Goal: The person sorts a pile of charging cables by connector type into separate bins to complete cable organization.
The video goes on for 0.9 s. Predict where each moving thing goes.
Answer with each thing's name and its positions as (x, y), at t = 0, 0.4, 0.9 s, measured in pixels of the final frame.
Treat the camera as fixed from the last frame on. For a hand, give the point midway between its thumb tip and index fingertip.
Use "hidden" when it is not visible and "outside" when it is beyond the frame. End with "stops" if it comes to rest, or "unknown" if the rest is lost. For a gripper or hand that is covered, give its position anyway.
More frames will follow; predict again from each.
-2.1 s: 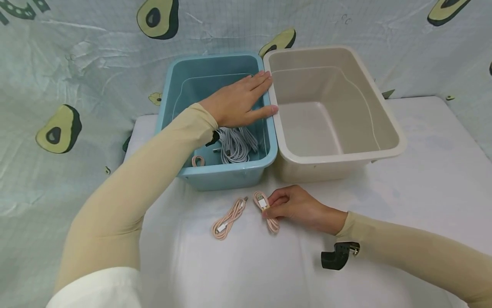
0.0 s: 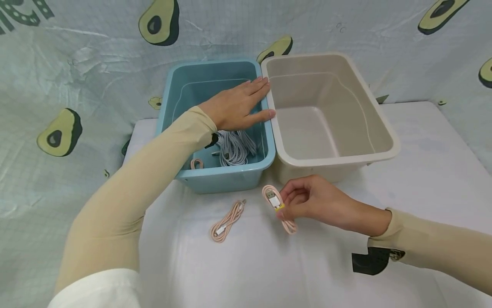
pink coiled cable with yellow tie: (279, 208) (280, 205) (276, 175)
right hand: (276, 211) (277, 209) (272, 181)

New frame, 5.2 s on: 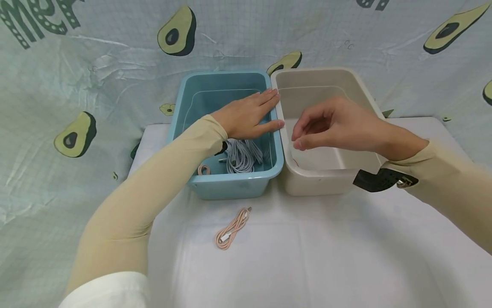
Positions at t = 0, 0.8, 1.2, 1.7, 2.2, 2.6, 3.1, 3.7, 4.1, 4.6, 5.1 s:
pink coiled cable with white plug: (233, 228) (233, 228) (233, 228) (233, 228) (233, 228) (231, 228) (234, 228) (241, 231) (248, 232) (255, 233) (263, 225)
right hand: (293, 144) (256, 212) (243, 231) (236, 231) (227, 225) (223, 228) (231, 231) (237, 233) (243, 234) (251, 236) (258, 229)

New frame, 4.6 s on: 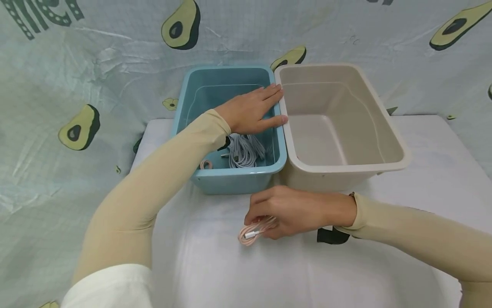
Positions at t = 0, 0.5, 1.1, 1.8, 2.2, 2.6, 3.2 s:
pink coiled cable with white plug: (258, 228) (267, 221) (284, 186) (308, 152) (316, 131) (315, 119) (314, 122)
right hand: (253, 232) (261, 225) (277, 192) (298, 158) (307, 136) (307, 123) (308, 124)

